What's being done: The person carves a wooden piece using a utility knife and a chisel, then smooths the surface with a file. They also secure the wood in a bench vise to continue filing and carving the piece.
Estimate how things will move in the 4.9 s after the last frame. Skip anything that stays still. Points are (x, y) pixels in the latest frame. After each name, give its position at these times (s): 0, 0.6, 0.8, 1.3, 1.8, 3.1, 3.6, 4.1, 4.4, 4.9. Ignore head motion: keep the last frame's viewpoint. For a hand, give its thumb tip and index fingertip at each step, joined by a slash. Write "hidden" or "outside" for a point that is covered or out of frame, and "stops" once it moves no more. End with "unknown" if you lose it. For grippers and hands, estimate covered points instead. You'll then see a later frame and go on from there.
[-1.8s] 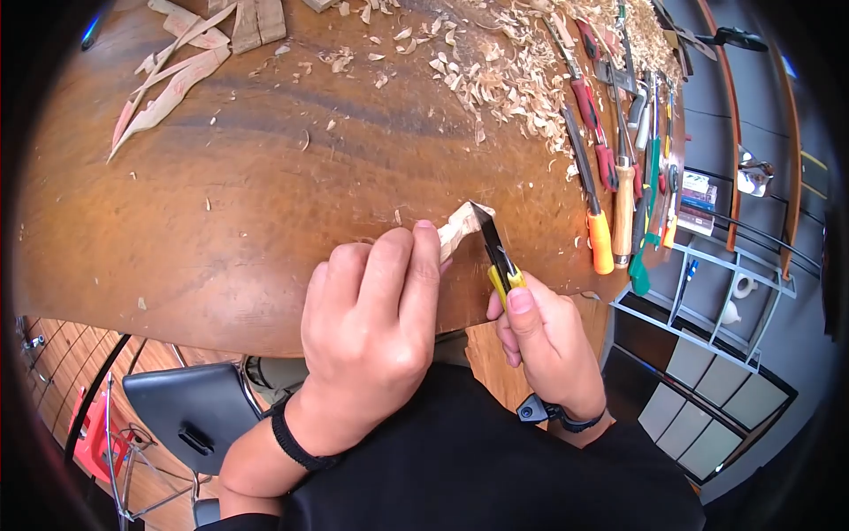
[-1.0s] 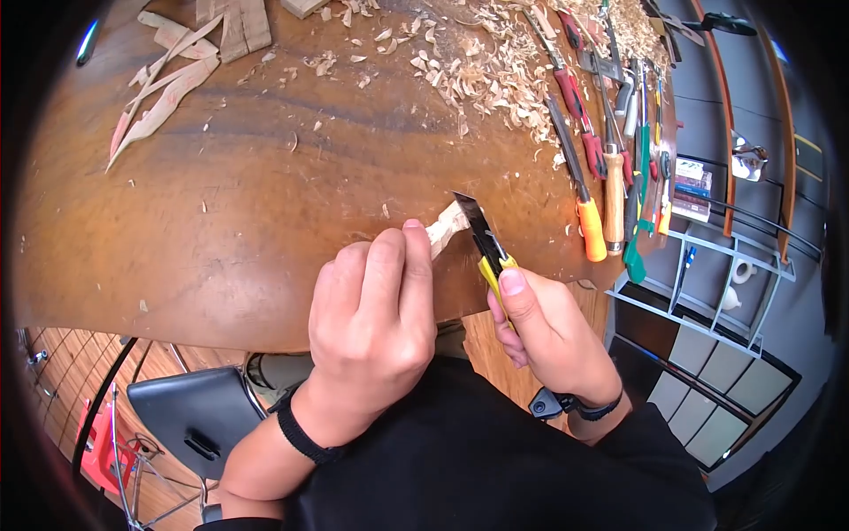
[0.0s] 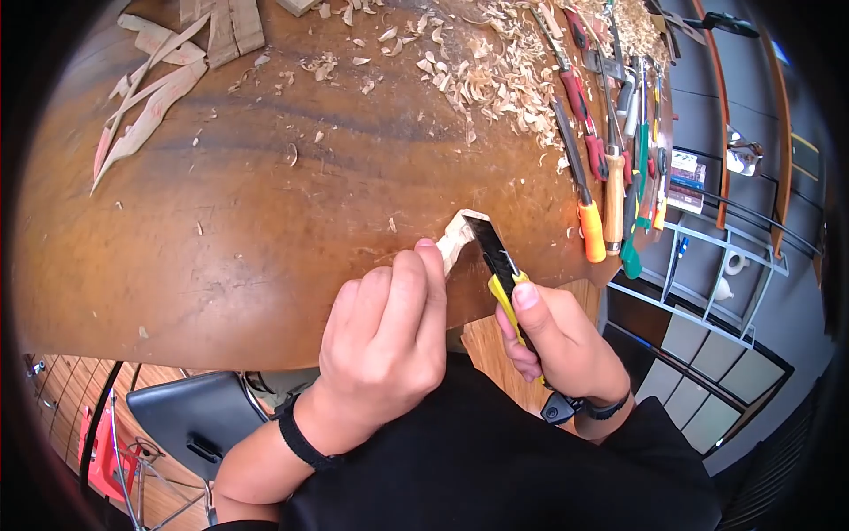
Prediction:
yellow and black utility knife: (509, 292) (527, 282) (525, 264) (532, 215) (543, 220) (517, 293) (507, 311) (501, 295) stops
small carved wooden piece: (443, 252) (446, 251) (449, 252) (455, 250) (464, 253) (461, 257) (447, 266) stops
left hand: (417, 277)/(424, 244) (418, 278)/(426, 246) (422, 277)/(430, 248) (419, 287)/(441, 244) (435, 283)/(464, 250) (452, 280)/(451, 250) (444, 284)/(436, 253) (440, 282)/(441, 254) (452, 280)/(447, 252) (444, 285)/(435, 259)
right hand: (520, 279)/(514, 337) (547, 271)/(512, 322) (524, 270)/(501, 301) (477, 242)/(479, 245) (493, 250)/(485, 237) (510, 313)/(506, 296) (494, 329)/(523, 321) (488, 310)/(521, 314) (489, 304)/(521, 307) (491, 310)/(527, 310)

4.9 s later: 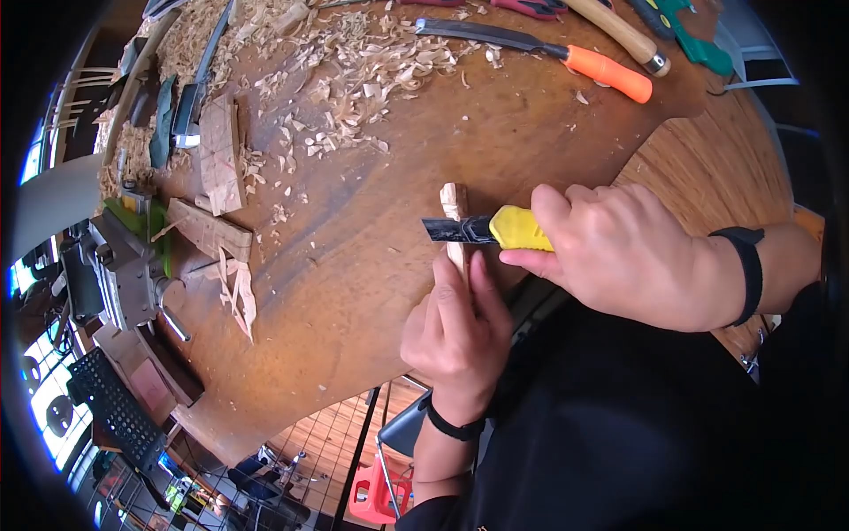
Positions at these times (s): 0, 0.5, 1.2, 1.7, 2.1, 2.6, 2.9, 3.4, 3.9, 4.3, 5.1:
yellow and black utility knife: (525, 230) (525, 224) (545, 238) (529, 238) (557, 242) (528, 228) (539, 234) (543, 235) (550, 234) (540, 236) (531, 226)
small carved wooden piece: (458, 244) (458, 243) (462, 247) (465, 243) (466, 244) (469, 243) (478, 248) (468, 243) stops
left hand: (471, 257)/(439, 248) (477, 254)/(444, 245) (475, 250)/(442, 243) (478, 251)/(444, 244) (476, 247)/(444, 241) stops
right hand: (515, 258)/(569, 228) (510, 251)/(563, 228) (539, 265)/(589, 251) (518, 276)/(572, 240) (545, 271)/(596, 249) (522, 254)/(569, 227) (531, 260)/(582, 239) (515, 211)/(595, 255) (540, 259)/(586, 245) (528, 265)/(576, 233) (518, 250)/(571, 224)

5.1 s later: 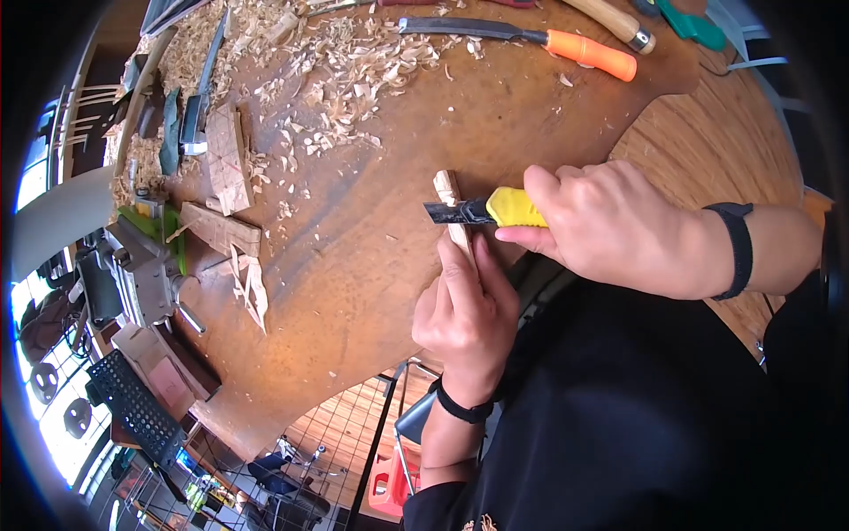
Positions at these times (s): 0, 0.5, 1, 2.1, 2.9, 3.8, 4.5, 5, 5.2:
yellow and black utility knife: (520, 208) (547, 208) (543, 211) (539, 213) (534, 211) (536, 217) (542, 220) (520, 213) (536, 228)
small carved wooden piece: (456, 230) (456, 229) (462, 229) (474, 225) (454, 220) (443, 225) (451, 225) stops
left hand: (476, 239)/(443, 224) (472, 238)/(440, 228) (472, 237)/(437, 223) (471, 246)/(447, 224) (470, 238)/(426, 218) (455, 232)/(419, 224) (460, 237)/(411, 217) stops
right hand: (508, 232)/(561, 205) (500, 176)/(577, 223) (530, 241)/(578, 212) (522, 238)/(576, 212) (511, 235)/(567, 233) (516, 243)/(566, 213) (529, 250)/(581, 218) (508, 243)/(559, 215) (523, 261)/(577, 230)

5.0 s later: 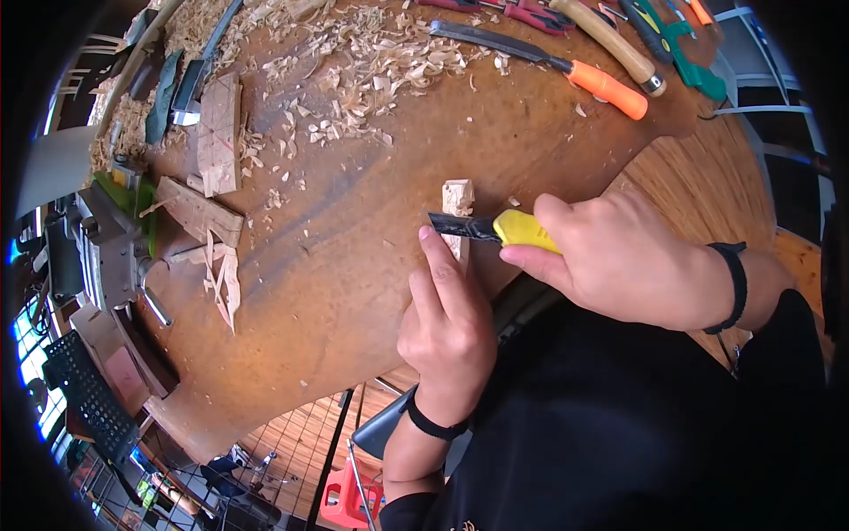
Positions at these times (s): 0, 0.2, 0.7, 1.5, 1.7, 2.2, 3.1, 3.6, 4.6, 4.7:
yellow and black utility knife: (528, 232) (543, 248) (541, 251) (537, 247) (548, 241) (541, 249) (483, 221) (441, 171) (456, 156) (460, 149)
small carved wooden piece: (456, 240) (456, 240) (455, 234) (443, 241) (447, 239) (451, 241) (405, 243) (381, 240) (394, 233) (402, 231)
left hand: (454, 254)/(418, 224) (454, 252)/(419, 223) (455, 252)/(417, 224) (457, 250)/(420, 227) (457, 249)/(421, 226) (456, 255)/(421, 226) (423, 249)/(398, 230) (402, 256)/(352, 235) (416, 250)/(372, 222) (422, 251)/(369, 221)
right hand: (515, 261)/(563, 238) (529, 280)/(579, 254) (527, 281)/(579, 254) (521, 275)/(575, 255) (533, 267)/(585, 251) (528, 279)/(581, 257) (476, 227)/(509, 270) (395, 184)/(401, 200) (410, 204)/(414, 207) (411, 202)/(417, 201)

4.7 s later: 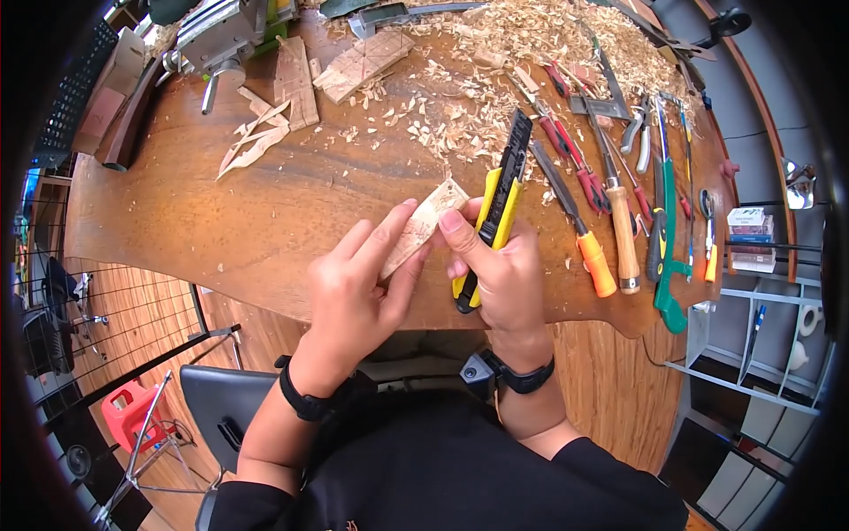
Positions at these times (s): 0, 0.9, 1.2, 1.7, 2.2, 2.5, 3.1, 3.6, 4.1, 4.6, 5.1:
yellow and black utility knife: (497, 212) (488, 214) (477, 264) (470, 264) (480, 274) (486, 280) (473, 266) (481, 288) (470, 272) (478, 290) (465, 279)
small carved wooden piece: (421, 226) (407, 226) (409, 239) (410, 242) stops
left hand: (415, 251)/(410, 201) (408, 247)/(401, 222) (402, 252)/(390, 234) (403, 264)/(392, 237) stops
right hand: (448, 212)/(444, 219) (449, 214)/(442, 197) (463, 256)/(457, 296) (453, 265)/(467, 299) (460, 279)/(478, 301) (463, 283)/(483, 299) (452, 267)/(469, 295) (460, 285)/(473, 316) (448, 267)/(466, 306) (456, 288)/(477, 317) (446, 266)/(460, 316)

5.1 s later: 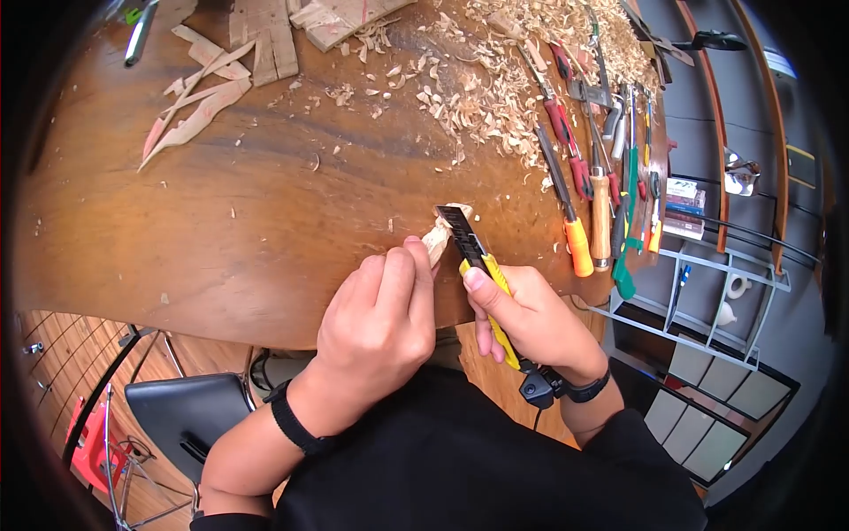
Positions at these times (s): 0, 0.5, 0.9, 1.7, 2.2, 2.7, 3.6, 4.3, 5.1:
yellow and black utility knife: (486, 280) (489, 288) (501, 284) (497, 287) (479, 268) (495, 284) (488, 290) (523, 241) (515, 239)
small carved wooden piece: (431, 246) (431, 247) (433, 246) (438, 245) (434, 242) (439, 245) (439, 253) (443, 247) (471, 278)
left hand: (414, 268)/(408, 241) (424, 268)/(412, 247) (416, 271)/(418, 248) (416, 269)/(415, 242) (415, 271)/(412, 238) (417, 272)/(417, 243) (417, 279)/(424, 247) (451, 267)/(439, 248) (468, 234)/(455, 228)
right hand: (469, 268)/(477, 316) (475, 274)/(475, 322) (485, 286)/(482, 309) (474, 290)/(496, 304) (462, 264)/(474, 309) (470, 291)/(492, 307) (476, 280)/(477, 325) (520, 226)/(491, 256) (505, 250)/(485, 267)

